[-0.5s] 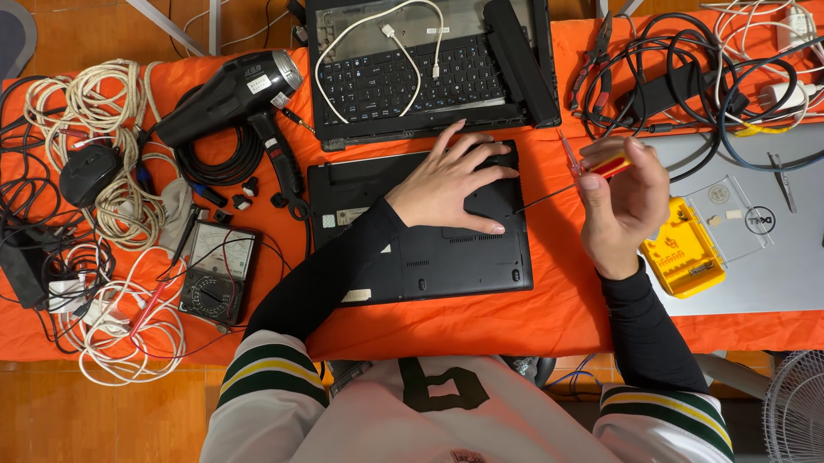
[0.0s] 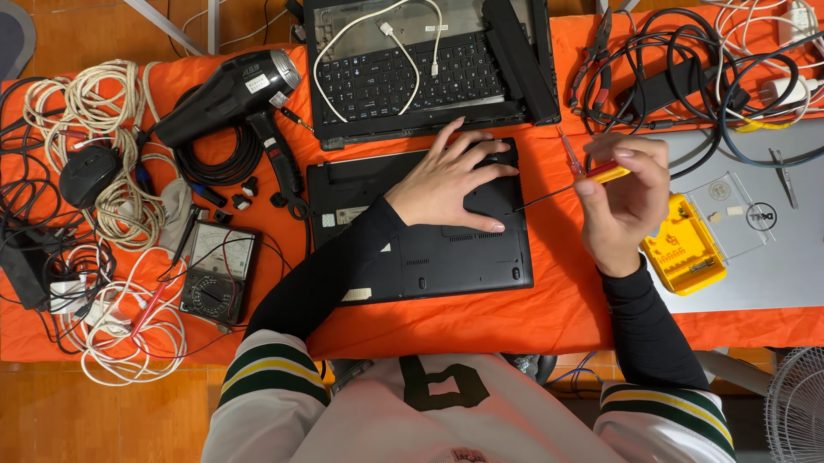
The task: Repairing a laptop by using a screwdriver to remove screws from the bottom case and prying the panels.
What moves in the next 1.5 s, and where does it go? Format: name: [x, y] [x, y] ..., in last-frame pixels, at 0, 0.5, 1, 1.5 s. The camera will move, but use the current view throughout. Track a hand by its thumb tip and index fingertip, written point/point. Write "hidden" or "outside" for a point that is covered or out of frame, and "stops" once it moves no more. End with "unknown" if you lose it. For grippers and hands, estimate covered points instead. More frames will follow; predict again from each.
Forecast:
red and yellow screwdriver: [595, 179] [597, 173] [603, 177] [605, 160]
right hand: [583, 176]/[618, 148] [602, 177]/[632, 139] [608, 186]/[632, 153] [593, 172]/[630, 134]

